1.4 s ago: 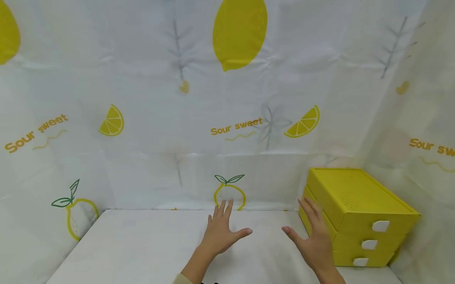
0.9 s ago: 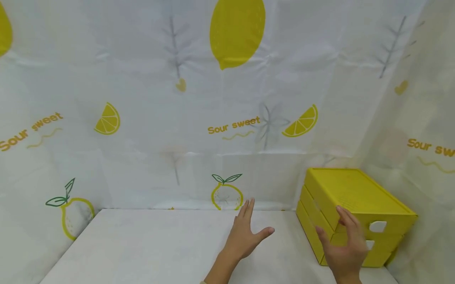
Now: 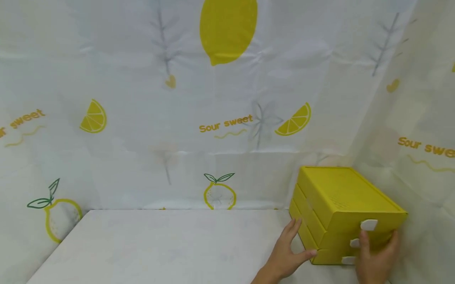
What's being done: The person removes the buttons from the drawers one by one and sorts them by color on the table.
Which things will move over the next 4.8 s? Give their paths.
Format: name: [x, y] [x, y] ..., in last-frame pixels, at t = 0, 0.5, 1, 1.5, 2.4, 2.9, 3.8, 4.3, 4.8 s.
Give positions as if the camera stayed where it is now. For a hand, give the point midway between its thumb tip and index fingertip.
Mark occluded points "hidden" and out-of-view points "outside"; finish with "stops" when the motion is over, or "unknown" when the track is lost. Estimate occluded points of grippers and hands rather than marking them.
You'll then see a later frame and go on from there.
yellow three-drawer cabinet: [343, 213] [341, 216] [339, 219] [318, 218] [261, 212] [226, 209] [218, 208] stops
yellow top drawer with white tab: [367, 223] [356, 227] [352, 228] [329, 226] [263, 220] [226, 216] [219, 216] [218, 216] [223, 213]
yellow middle drawer with white tab: [354, 242] [345, 246] [342, 247] [320, 245] [260, 239] [224, 235] [216, 234] [215, 234] [220, 232]
left hand: [314, 234] [321, 228] [312, 225] [291, 224] [233, 223] [200, 222] [182, 203] [189, 191] [197, 194]
right hand: [389, 231] [385, 240] [373, 250] [347, 244] [284, 235] [250, 228] [258, 216] [249, 210] [247, 211]

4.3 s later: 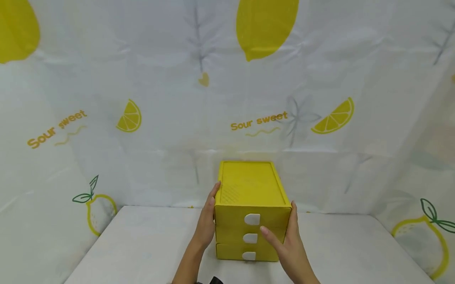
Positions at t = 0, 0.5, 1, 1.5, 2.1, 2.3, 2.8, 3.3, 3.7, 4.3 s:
yellow three-drawer cabinet: [252, 209] [256, 208] [257, 201] stops
yellow top drawer with white tab: [252, 218] [259, 215] [258, 216] [259, 221] [265, 237] [268, 243] [271, 253] stops
pink button with white base: hidden hidden hidden hidden [278, 220] [280, 227] [284, 240] stops
green button with white base: hidden hidden hidden hidden [243, 223] [244, 230] [246, 244] stops
left hand: [222, 191] [230, 194] stops
right hand: [286, 213] [285, 215] [264, 214] [264, 222] [270, 243] [274, 253] [278, 267] [294, 245] [279, 231] [280, 242]

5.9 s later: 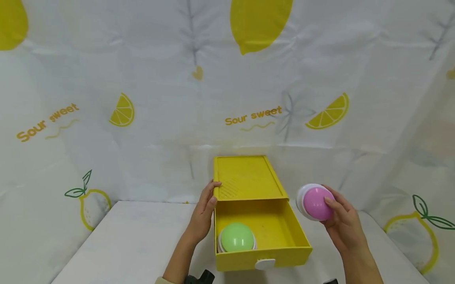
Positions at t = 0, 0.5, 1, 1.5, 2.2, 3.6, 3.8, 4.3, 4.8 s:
pink button with white base: [316, 203] [310, 214] [299, 224] [296, 226] stops
green button with white base: [237, 238] [237, 238] [237, 238] [237, 238] [237, 238] [226, 237] [231, 236] [282, 212] [314, 229]
right hand: [331, 193] [322, 202] [307, 216] [302, 220] [303, 199] [228, 235] [230, 233] [289, 198] [322, 217]

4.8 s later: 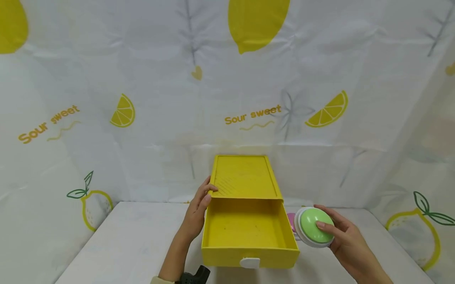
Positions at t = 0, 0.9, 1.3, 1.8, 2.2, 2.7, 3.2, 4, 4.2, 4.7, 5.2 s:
yellow top drawer with white tab: [250, 241] [250, 241] [250, 241] [250, 241] [250, 241] [250, 241] [250, 241] [250, 241] [250, 241] [249, 240] [247, 229]
pink button with white base: [291, 222] [291, 222] [291, 222] [291, 222] [294, 221] [293, 212] stops
green button with white base: [314, 226] [306, 249] [306, 251] [306, 251] [305, 247] [301, 236] [300, 232] [291, 228] stops
right hand: [323, 215] [308, 236] [310, 239] [305, 251] [305, 247] [305, 236] [305, 229] [306, 228] [289, 243] [258, 264] [256, 248]

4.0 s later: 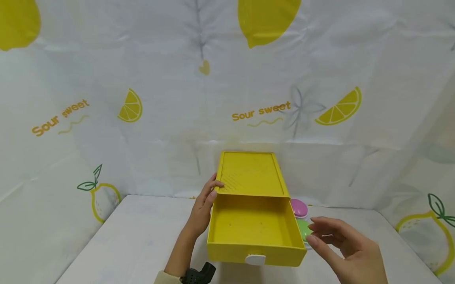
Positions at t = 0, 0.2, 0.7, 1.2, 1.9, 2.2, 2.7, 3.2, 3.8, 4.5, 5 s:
yellow top drawer with white tab: [255, 238] [255, 238] [256, 238] [254, 228] [251, 207] stops
yellow middle drawer with white tab: hidden hidden hidden hidden [248, 225] [248, 225] [248, 225] [250, 240] [251, 251] stops
green button with white base: hidden hidden hidden hidden hidden hidden hidden [265, 227] [267, 245] stops
right hand: [314, 228] [296, 242] [264, 263] [263, 247] [259, 211] [260, 218] [255, 228] [259, 249] [260, 271] [258, 239] [261, 248]

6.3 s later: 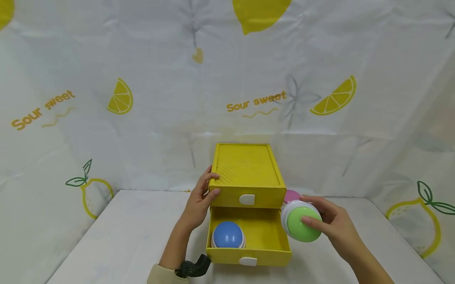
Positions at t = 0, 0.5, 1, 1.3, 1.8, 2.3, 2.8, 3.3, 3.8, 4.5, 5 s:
green button with white base: [301, 221] [321, 229] [328, 238] [329, 239] [330, 239] [328, 236] [324, 223] stops
right hand: [306, 210] [326, 218] [334, 220] [337, 225] [336, 233] [335, 235] [333, 223] [318, 205] [264, 210] [231, 222] [230, 225]

